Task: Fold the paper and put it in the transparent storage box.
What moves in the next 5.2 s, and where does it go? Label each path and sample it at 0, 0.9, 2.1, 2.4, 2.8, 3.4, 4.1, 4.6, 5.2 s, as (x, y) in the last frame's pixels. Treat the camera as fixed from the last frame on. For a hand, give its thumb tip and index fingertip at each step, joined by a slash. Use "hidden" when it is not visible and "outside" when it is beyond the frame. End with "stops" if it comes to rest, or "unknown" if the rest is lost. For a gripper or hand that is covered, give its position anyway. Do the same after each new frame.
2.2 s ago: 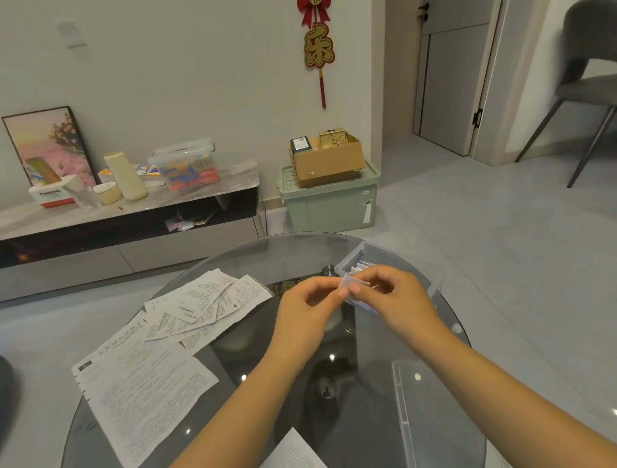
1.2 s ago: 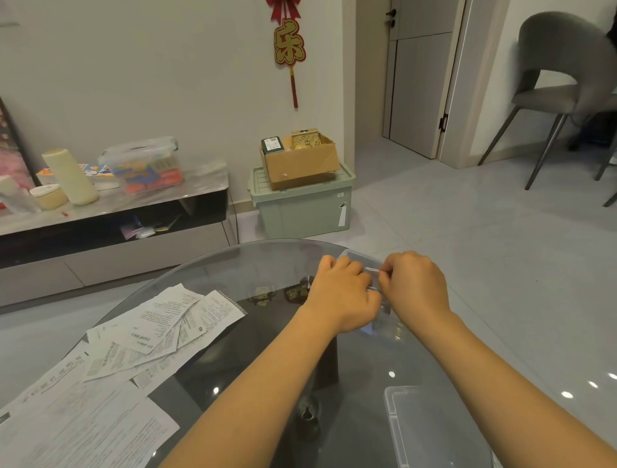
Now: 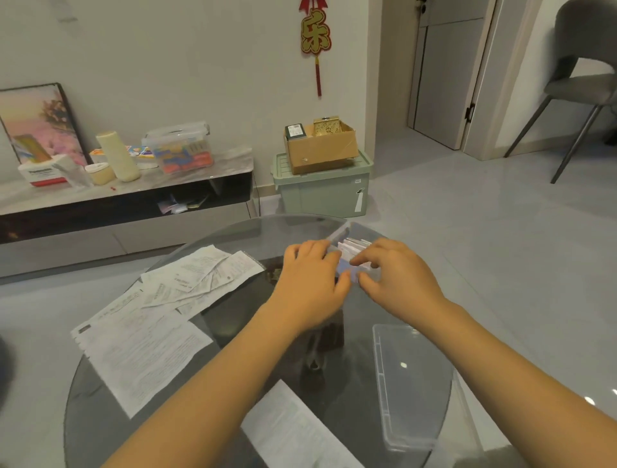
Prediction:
narrow white leaflet with green logo: (297, 432) (280, 443) (261, 415) (263, 406) (264, 403) (264, 405) (265, 397) (266, 400) (272, 387)
left hand: (350, 265)/(344, 250) (295, 428)/(289, 372) (277, 401)/(275, 389) (266, 374)/(264, 374) (264, 388)/(265, 344) (277, 410)/(275, 380) (264, 386)/(270, 353) (273, 390)/(275, 369) (271, 373)/(278, 371)
right hand: (357, 267)/(349, 258) (308, 438)/(292, 390) (274, 395)/(269, 380) (273, 385)/(274, 358) (278, 398)/(278, 368) (290, 410)/(290, 407) (277, 381)/(273, 353) (289, 399)/(294, 397) (287, 369)/(285, 366)

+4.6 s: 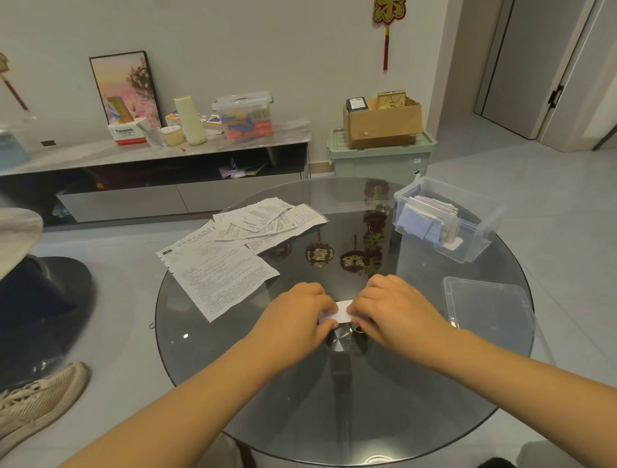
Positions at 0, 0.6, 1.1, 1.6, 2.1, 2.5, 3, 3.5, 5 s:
narrow white leaflet with green logo: (342, 311) (354, 292) (351, 283) (393, 234) (460, 182) (455, 189) (441, 200) hidden hidden
small white printed leaflet: (261, 214) (261, 214) (261, 214) (261, 214) (261, 214) (261, 214) (261, 214) (261, 214) (303, 225)
white leaflet printed on both sides: (231, 233) (231, 233) (231, 233) (231, 233) (231, 233) (231, 233) (231, 233) (231, 233) (281, 240)
densely printed leaflet with oval logo: (286, 222) (286, 222) (286, 222) (286, 222) (286, 222) (286, 222) (286, 222) (286, 222) (317, 238)
large printed instruction sheet with black logo: (217, 272) (217, 272) (217, 272) (217, 272) (217, 272) (217, 272) (217, 272) (217, 272) (249, 276)
long white printed sheet: (303, 220) (303, 220) (303, 220) (303, 220) (303, 220) (303, 220) (303, 220) (303, 220) (330, 224)
left hand: (341, 313)/(343, 298) (345, 293)/(351, 293) (342, 275)/(355, 291) (384, 228)/(385, 232) (434, 185)/(440, 180) (452, 193)/(440, 207) (449, 190)/(440, 209) (450, 195)/(436, 204) (299, 261)/(286, 238)
right hand: (354, 326)/(360, 325) (360, 293)/(358, 291) (358, 293)/(350, 285) (397, 223)/(389, 222) (470, 176)/(465, 181) (477, 187)/(466, 183) (462, 202)/(451, 202) (476, 191)/(458, 180) (329, 246)/(319, 230)

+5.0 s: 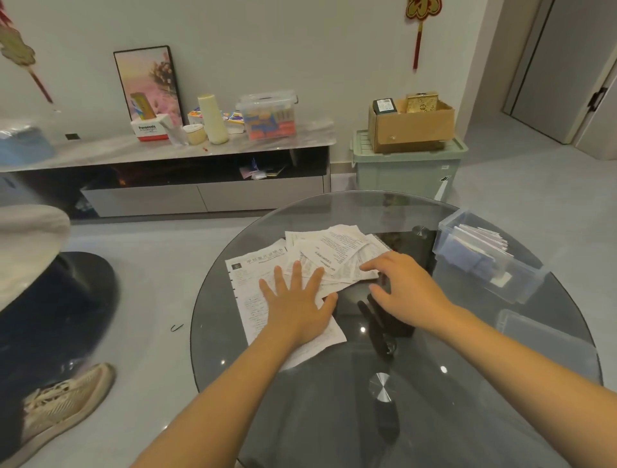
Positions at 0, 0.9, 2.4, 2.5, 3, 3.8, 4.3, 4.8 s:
small white printed leaflet: (335, 247) (362, 324) (405, 363) (405, 365) (404, 361) (383, 357) (391, 340) (393, 341)
white leaflet printed on both sides: (314, 265) (371, 305) (393, 350) stops
densely printed leaflet with oval logo: (355, 268) (403, 316) (457, 360) stops
large printed instruction sheet with black logo: (281, 304) (347, 417) stops
long white printed sheet: (369, 255) (386, 303) (428, 335) stops
left hand: (333, 291)/(319, 262) (375, 347)/(367, 305) (428, 408)/(410, 350) (432, 409)/(413, 350) (406, 371)/(400, 370) (386, 376)/(400, 358) (399, 347)/(403, 342) (404, 347)/(403, 337)
right hand: (369, 280)/(358, 260) (382, 336)/(377, 338) (423, 393)/(402, 365) (423, 392)/(403, 366) (417, 383)/(406, 359) (392, 362)/(384, 344) (402, 345)/(396, 347) (397, 341)/(390, 326)

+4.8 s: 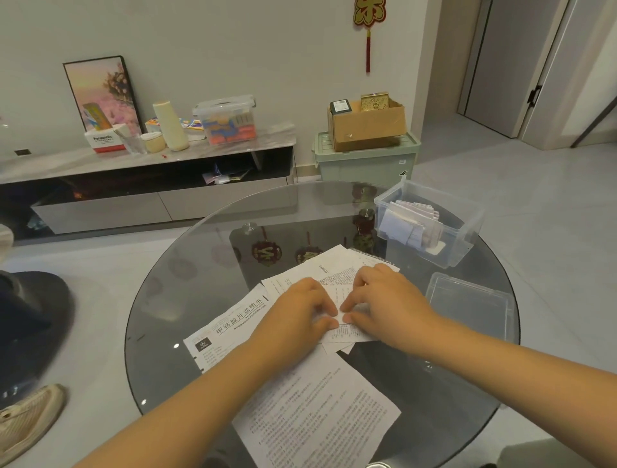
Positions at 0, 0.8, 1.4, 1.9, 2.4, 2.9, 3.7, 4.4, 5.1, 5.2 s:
small white printed leaflet: (340, 317) (366, 252) (451, 180) (438, 193) hidden hidden hidden hidden hidden hidden
white leaflet printed on both sides: (343, 331) (343, 331) (343, 331) (343, 331) (343, 331) (343, 331) (353, 308) (334, 332) (315, 302) (315, 303)
densely printed leaflet with oval logo: (342, 279) (342, 279) (342, 279) (342, 279) (342, 279) (342, 279) (342, 279) (379, 353) (354, 345) (354, 345)
left hand: (341, 315)/(340, 305) (360, 251)/(366, 253) (415, 182)/(422, 185) (429, 198)/(423, 210) (422, 197)/(418, 205) (423, 193)/(423, 198) (335, 317)/(340, 290) (342, 364)/(338, 296) (309, 299)/(311, 293) (308, 310)/(310, 276)
right hand: (333, 309)/(330, 297) (374, 243)/(364, 249) (462, 181)/(454, 183) (450, 189)/(443, 191) (442, 204)/(433, 206) (456, 183)/(441, 179) (377, 309)/(355, 288) (348, 346)/(328, 325) (326, 308)/(321, 276) (321, 308)/(319, 270)

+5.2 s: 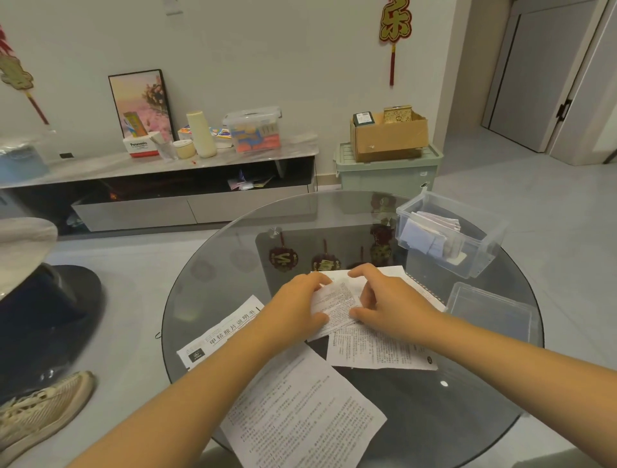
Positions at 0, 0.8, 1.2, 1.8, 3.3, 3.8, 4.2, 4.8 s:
white leaflet printed on both sides: (335, 307) (337, 308) (329, 299) (336, 302) (422, 205) (460, 205) (451, 205) (450, 211)
left hand: (331, 311)/(334, 279) (333, 299)/(335, 299) (321, 299)/(324, 277) (332, 302)/(328, 292) (423, 200)/(424, 196) (456, 202)/(443, 219) (453, 209)/(440, 225) (445, 210)/(434, 229)
right hand: (345, 309)/(343, 273) (341, 308)/(343, 302) (342, 293)/(332, 271) (331, 306)/(337, 293) (435, 194)/(428, 192) (481, 194)/(469, 195) (476, 192)/(467, 195) (470, 208)/(470, 205)

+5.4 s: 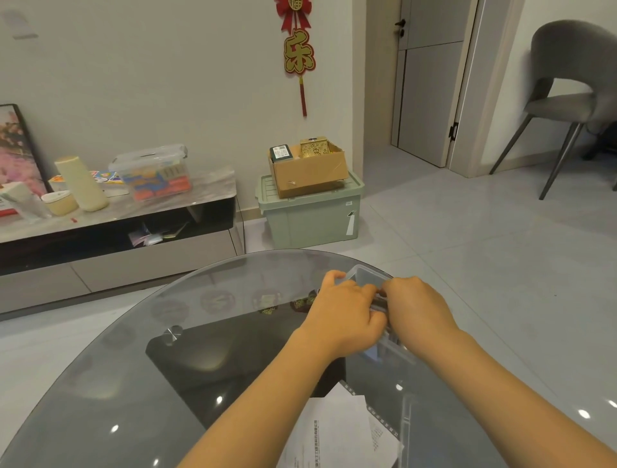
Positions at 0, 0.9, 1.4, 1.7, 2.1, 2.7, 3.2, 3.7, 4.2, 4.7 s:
densely printed leaflet with oval logo: outside outside outside outside (300, 464) (291, 432) (295, 453) (291, 443) (296, 456) (302, 462)
left hand: (379, 304)/(368, 313) (331, 370)/(339, 342) outside outside outside/(292, 455) outside/(287, 452) outside outside/(231, 413) outside outside
right hand: (396, 300)/(393, 306) (398, 328)/(375, 327) outside outside outside/(292, 463) outside/(293, 449) (302, 467)/(301, 435) (310, 454)/(295, 403) outside outside

